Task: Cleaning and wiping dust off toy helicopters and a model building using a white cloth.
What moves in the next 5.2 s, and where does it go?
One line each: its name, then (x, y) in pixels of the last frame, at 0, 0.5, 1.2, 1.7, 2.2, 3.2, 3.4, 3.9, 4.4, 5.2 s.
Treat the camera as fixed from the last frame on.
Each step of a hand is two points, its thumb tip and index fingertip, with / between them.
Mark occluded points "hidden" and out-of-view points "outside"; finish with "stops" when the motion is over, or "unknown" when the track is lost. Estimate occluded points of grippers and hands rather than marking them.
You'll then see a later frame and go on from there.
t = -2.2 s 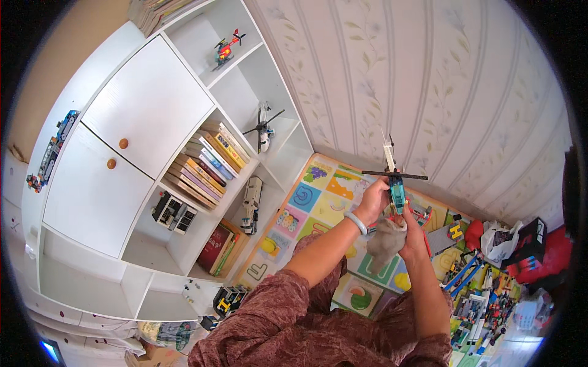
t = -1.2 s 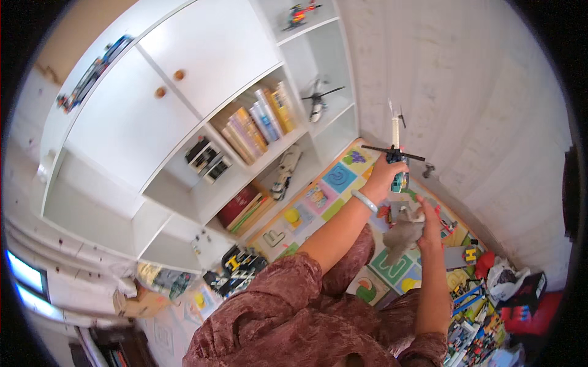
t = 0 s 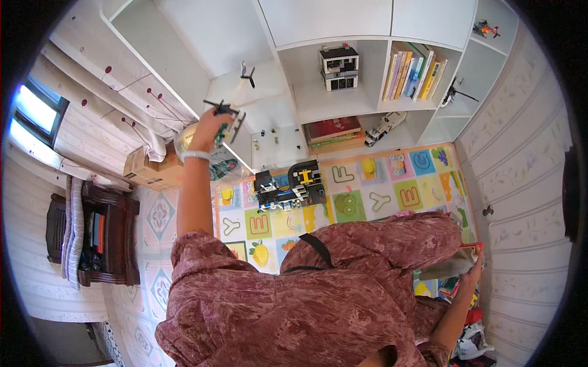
teal and white toy helicopter: (226, 119) (228, 96) (235, 84) stops
white cloth: (450, 265) (451, 278) (452, 278) (450, 276) (447, 276) (452, 284) (452, 269) (454, 270) (456, 275) (456, 276)
black and white model building: (339, 68) (339, 68) (339, 68) (339, 68) (339, 68) (345, 79) (325, 71) (338, 76) (345, 77) (339, 77)
left hand: (231, 118)/(232, 113) (231, 94)/(231, 91) (236, 87)/(235, 75) (227, 92)/(220, 78) (292, 111)/(291, 101) (324, 69)/(313, 70) (304, 67)/(299, 68) (326, 77)/(304, 78) (346, 95)/(329, 88) (347, 98)/(326, 93)
right hand: (482, 251)/(475, 243) (483, 264)/(476, 256) (482, 265)/(474, 260) (480, 264)/(473, 258) (476, 262)/(469, 256) (469, 268)/(463, 264) (468, 255)/(462, 250) (471, 255)/(464, 250) (470, 262)/(464, 257) (473, 262)/(465, 257)

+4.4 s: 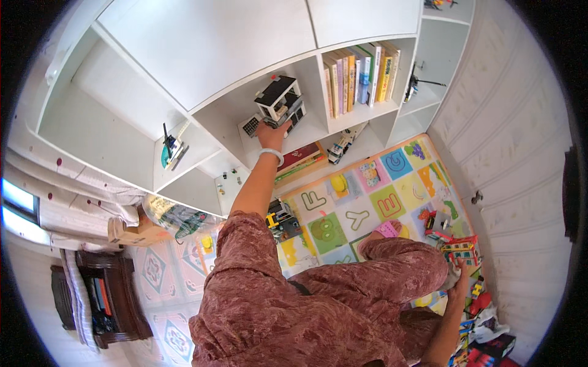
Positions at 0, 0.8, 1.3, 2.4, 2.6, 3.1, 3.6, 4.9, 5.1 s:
white cloth: (451, 276) (451, 275) (453, 275) (448, 279) (449, 280) (446, 280) (470, 271) (486, 265) (489, 264)
black and white model building: (280, 104) (273, 106) (280, 105) (262, 110) (261, 118) (286, 146) (369, 160) (501, 221) (501, 222)
left hand: (288, 121)/(269, 117) (290, 125)/(266, 126) (302, 124)/(272, 124) (285, 124)/(264, 125) (278, 129)/(259, 130) (285, 166)/(270, 153) (349, 183)/(349, 151) (486, 221)/(491, 203) (485, 222)/(491, 203)
right hand: (464, 260)/(456, 255) (467, 258)/(458, 254) (469, 261)/(462, 256) (470, 261)/(462, 258) (469, 263)/(461, 259) (469, 260)/(463, 255) (509, 268)/(505, 254) (507, 248)/(501, 237) (506, 247)/(500, 238)

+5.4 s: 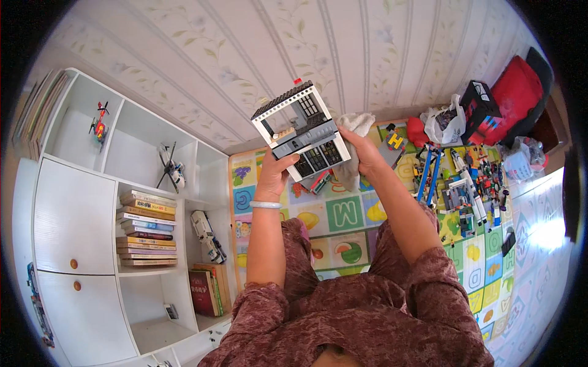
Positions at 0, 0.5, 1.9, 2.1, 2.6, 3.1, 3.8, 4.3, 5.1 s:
white cloth: (352, 147) (352, 149) (331, 163) (318, 175) (341, 170) (353, 157) (343, 147) (340, 142) (315, 157)
black and white model building: (300, 131) (299, 132) (278, 141) (273, 144) (260, 150) (256, 158) (260, 164) (258, 156) (269, 156)
left hand: (296, 156)/(288, 134) (295, 154)/(289, 135) (265, 143)/(291, 133) unknown
right hand: (339, 127)/(332, 127) (341, 135)/(334, 130) (303, 170)/(305, 154) (292, 183)/(294, 165) (337, 140)/(334, 138) (370, 126)/(353, 127) (361, 123)/(344, 121) (357, 123)/(342, 119) (305, 183)/(302, 159)

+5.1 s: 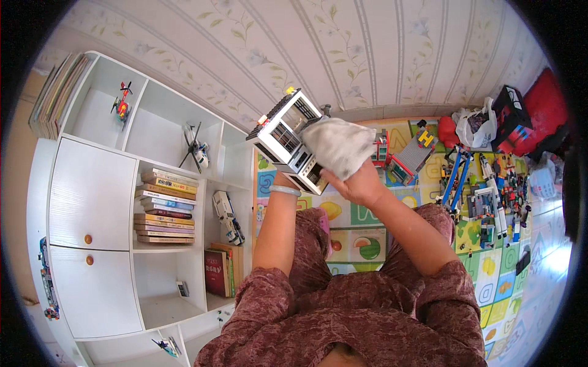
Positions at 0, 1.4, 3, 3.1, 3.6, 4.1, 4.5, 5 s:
white cloth: (339, 147) (356, 129) (349, 135) (346, 137) (345, 145) (345, 147) (333, 154) (327, 159)
black and white model building: (292, 142) (323, 131) (306, 146) (298, 143) (281, 140) (293, 139) stops
right hand: (327, 173)/(325, 148) (352, 137)/(352, 125) (339, 149)/(335, 125) (338, 155)/(333, 130) (336, 159)/(332, 136) (330, 168)/(328, 144) (319, 176)/(316, 148) (314, 182)/(310, 156)

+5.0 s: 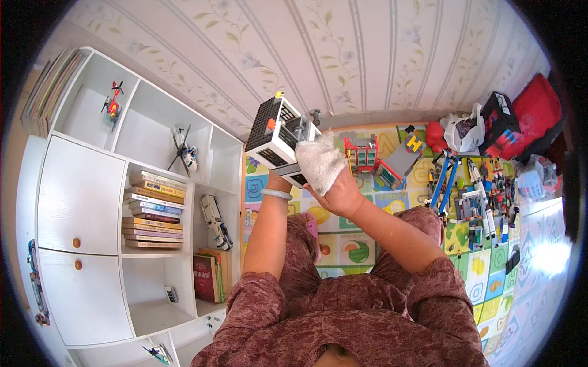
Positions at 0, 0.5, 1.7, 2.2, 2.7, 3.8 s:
white cloth: (320, 163) (343, 172) (364, 136) (368, 149) (359, 164) (364, 166)
black and white model building: (283, 142) (266, 141) (324, 103) (344, 98) (331, 112) (329, 119)
left hand: (278, 133)/(298, 125) (249, 135)/(268, 118) (302, 121)/(289, 114) (280, 123)/(291, 110) (291, 125)/(308, 119) (313, 145)/(305, 122)
right hand: (306, 185)/(303, 160) (346, 146)/(346, 144) (337, 139)/(358, 111) (357, 125)/(369, 102) (344, 143)/(353, 113) (352, 143)/(352, 117)

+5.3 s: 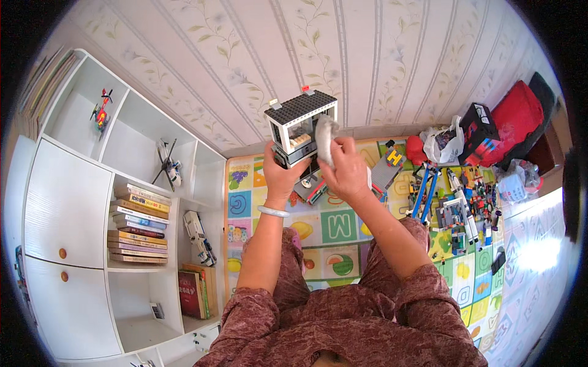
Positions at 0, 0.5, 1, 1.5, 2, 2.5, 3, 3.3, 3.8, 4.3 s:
white cloth: (326, 140) (314, 140) (307, 150) (319, 138) (310, 162) (324, 145) (309, 154) (309, 153) (300, 164) (316, 145)
black and white model building: (301, 131) (291, 130) (296, 129) (298, 130) (301, 129) (292, 129) (292, 130) (285, 130) stops
left hand: (309, 159)/(285, 141) (301, 155)/(280, 140) (303, 153)/(282, 140) (307, 155)/(284, 141) (306, 156)/(286, 141) (301, 154)/(280, 139) (294, 150)/(278, 140) (289, 148)/(273, 140) stops
right hand: (325, 160)/(330, 141) (320, 169)/(319, 140) (314, 174)/(313, 147) (324, 162)/(325, 137) (317, 173)/(315, 155) (325, 165)/(329, 146) (318, 177)/(315, 155) (320, 175)/(315, 155) (313, 183)/(307, 163) (326, 164)/(325, 142)

